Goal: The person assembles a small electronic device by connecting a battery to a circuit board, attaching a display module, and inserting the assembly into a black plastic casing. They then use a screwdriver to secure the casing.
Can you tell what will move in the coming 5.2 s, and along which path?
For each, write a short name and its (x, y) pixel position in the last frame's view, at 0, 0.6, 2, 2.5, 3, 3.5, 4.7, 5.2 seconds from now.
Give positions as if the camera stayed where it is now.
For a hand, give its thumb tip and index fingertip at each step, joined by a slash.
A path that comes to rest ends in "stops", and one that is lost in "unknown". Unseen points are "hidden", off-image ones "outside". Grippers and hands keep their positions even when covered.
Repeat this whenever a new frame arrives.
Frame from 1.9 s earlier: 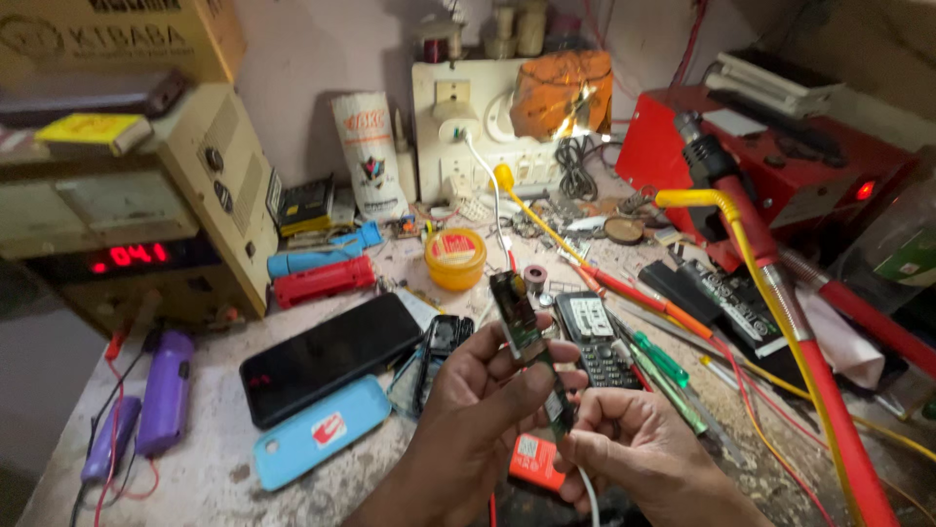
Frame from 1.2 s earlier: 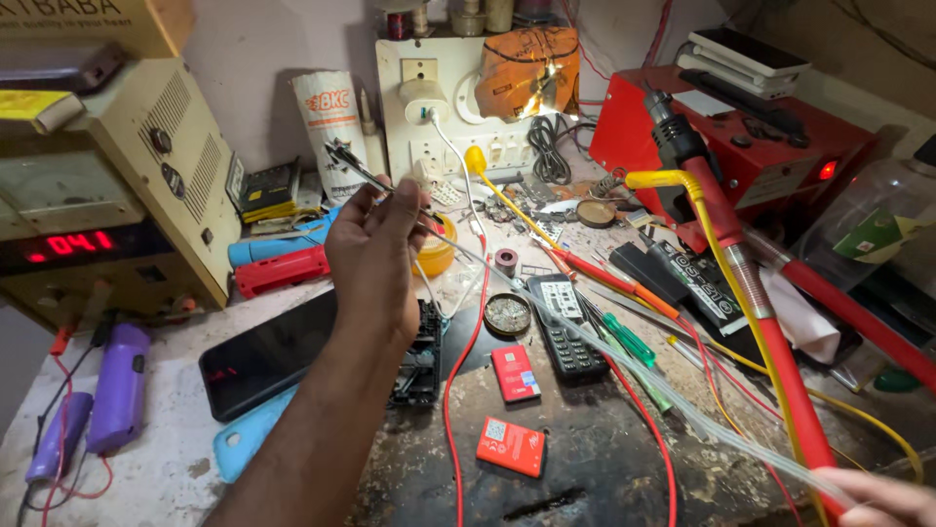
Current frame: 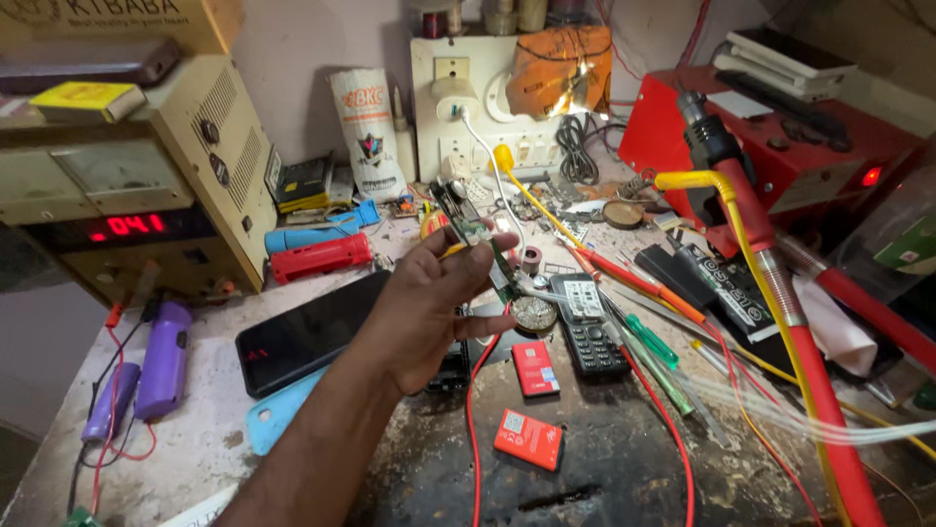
green phone circuit board with display: (474, 234) (414, 243) (448, 255) (429, 249) (446, 256) (455, 262) stops
white charging cable: (731, 395) (643, 296) (499, 303) (541, 330) (456, 364) stops
red and white phone battery: (535, 369) (535, 369) (535, 369) (535, 369) (520, 362) (584, 248) (497, 282) (497, 288)
left hand: (488, 245)/(495, 233) (413, 244)/(427, 229) (468, 278)/(468, 239) (441, 259)/(454, 239) (447, 263)/(478, 261) (454, 269)/(485, 266) (453, 268)/(495, 275) (451, 264)/(494, 271)
right hand: (581, 388)/(572, 361) (514, 287)/(513, 268) (518, 308)/(520, 294) (519, 305)/(518, 294) (525, 376)/(504, 335) (573, 239)/(571, 234) (492, 285)/(474, 245) (490, 289)/(474, 257)

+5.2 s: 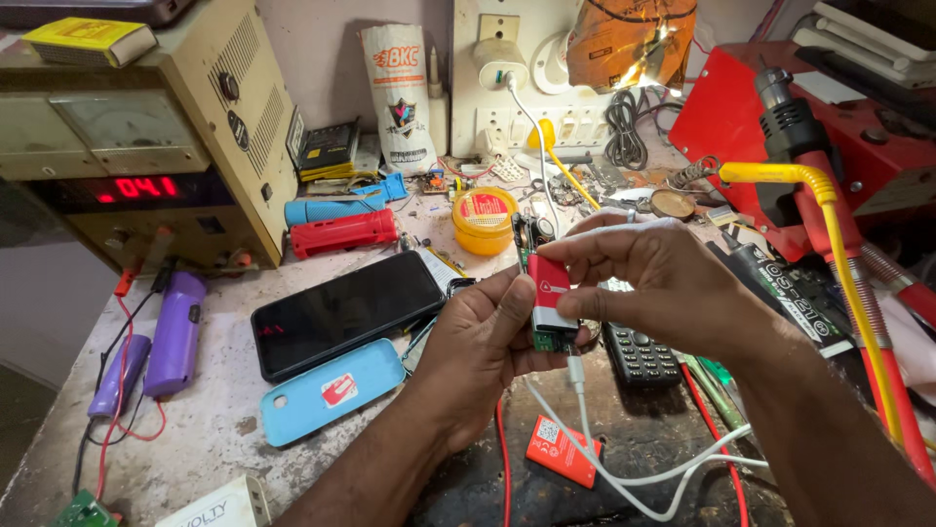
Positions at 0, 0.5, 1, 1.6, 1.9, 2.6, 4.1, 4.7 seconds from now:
green phone circuit board with display: (532, 272) (519, 271) (500, 261) (509, 266) (511, 261) (514, 243) (524, 248) (525, 249)
left hand: (523, 274)/(567, 283) (529, 277)/(537, 265) (526, 284)/(510, 269) (519, 277)/(513, 267) (520, 273)/(519, 257) (520, 271)/(515, 248) (526, 274)/(519, 237) (526, 280)/(504, 241)
right hand: (563, 305)/(543, 264) (554, 308)/(531, 261) (516, 300)/(529, 292) (536, 293)/(520, 293) (534, 289)/(519, 283) (541, 276)/(523, 268) stops

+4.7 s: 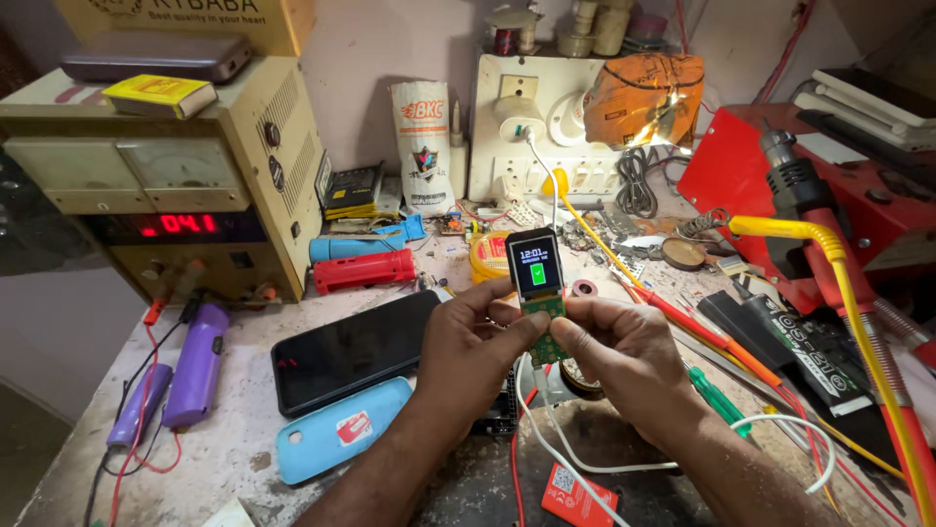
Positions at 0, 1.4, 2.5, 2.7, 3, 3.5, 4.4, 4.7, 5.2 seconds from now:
green phone circuit board with display: (541, 296) (534, 296) (456, 249) (469, 253) (479, 260) (475, 260) (502, 271) (515, 277) (517, 278)
white charging cable: (563, 463) (563, 463) (530, 462) (530, 460) (529, 460) (530, 463) (528, 449) stops
left hand: (542, 325)/(521, 286) (535, 317)/(526, 285) (462, 260)/(451, 250) (479, 266)/(467, 259) (488, 272)/(474, 265) (483, 271)/(469, 268) (508, 288)/(495, 270) (523, 297)/(514, 282) (527, 300)/(511, 292)
right hand: (558, 328)/(541, 317) (557, 325)/(542, 304) (528, 340)/(538, 313) (526, 339)/(531, 317) (525, 339)/(529, 318) (526, 341)/(528, 324) (512, 352)/(553, 274) (524, 346)/(553, 287) (528, 339)/(560, 292)

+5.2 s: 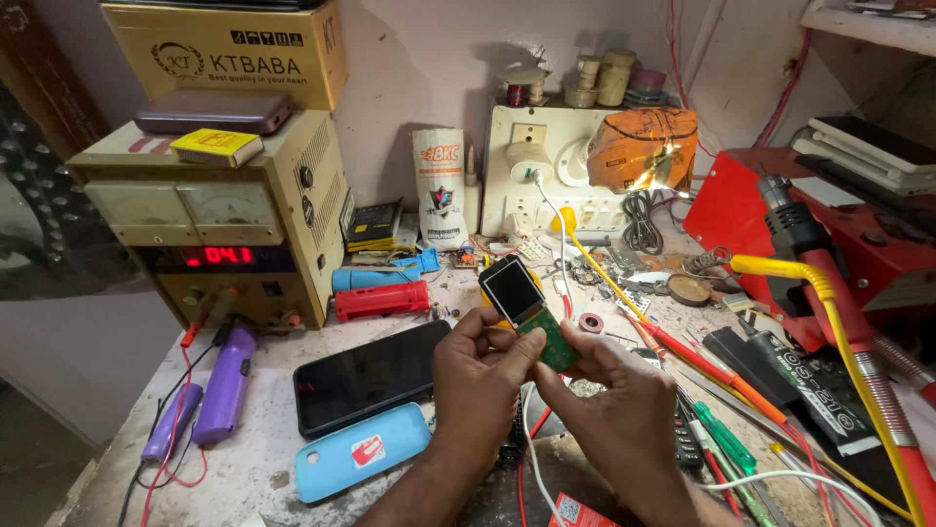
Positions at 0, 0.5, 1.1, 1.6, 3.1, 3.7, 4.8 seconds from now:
right hand: (539, 370)/(569, 326) (539, 369)/(570, 324) (540, 374)/(572, 329) (539, 375)/(572, 330) (556, 359)/(546, 353) stops

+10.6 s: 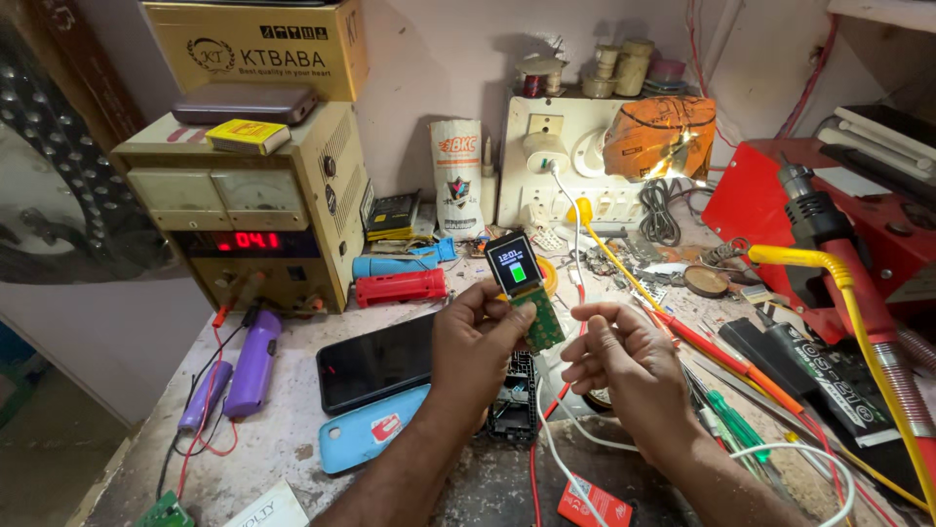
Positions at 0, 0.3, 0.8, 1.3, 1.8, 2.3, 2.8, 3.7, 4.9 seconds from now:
green phone circuit board with display: (525, 290) (519, 289) (513, 294) (512, 295) (551, 318) (526, 302) (535, 307) (525, 318) (574, 339)
white charging cable: (559, 461) (558, 459) (560, 462) (587, 479) stops
red and white phone battery: hidden hidden hidden hidden (582, 309) (561, 373) (561, 373) (561, 373) hidden
white keypad dome sheet: hidden (671, 365) (671, 365) (671, 365) hidden hidden hidden (667, 364) (674, 342)
left hand: (530, 308)/(526, 294) (527, 305)/(519, 293) (524, 306)/(510, 288) (525, 308)/(508, 286) (553, 331)/(559, 308) (527, 307)/(527, 281) (553, 324)/(550, 310) (519, 318)/(536, 306) (567, 350)/(573, 324)
right hand: (594, 324)/(573, 320) (568, 340)/(561, 344) (550, 354)/(564, 346) (571, 344)/(568, 332) (602, 316)/(588, 317) (576, 345)/(560, 338) (559, 381)/(594, 299) (678, 372)/(684, 342) (684, 327)/(682, 327)

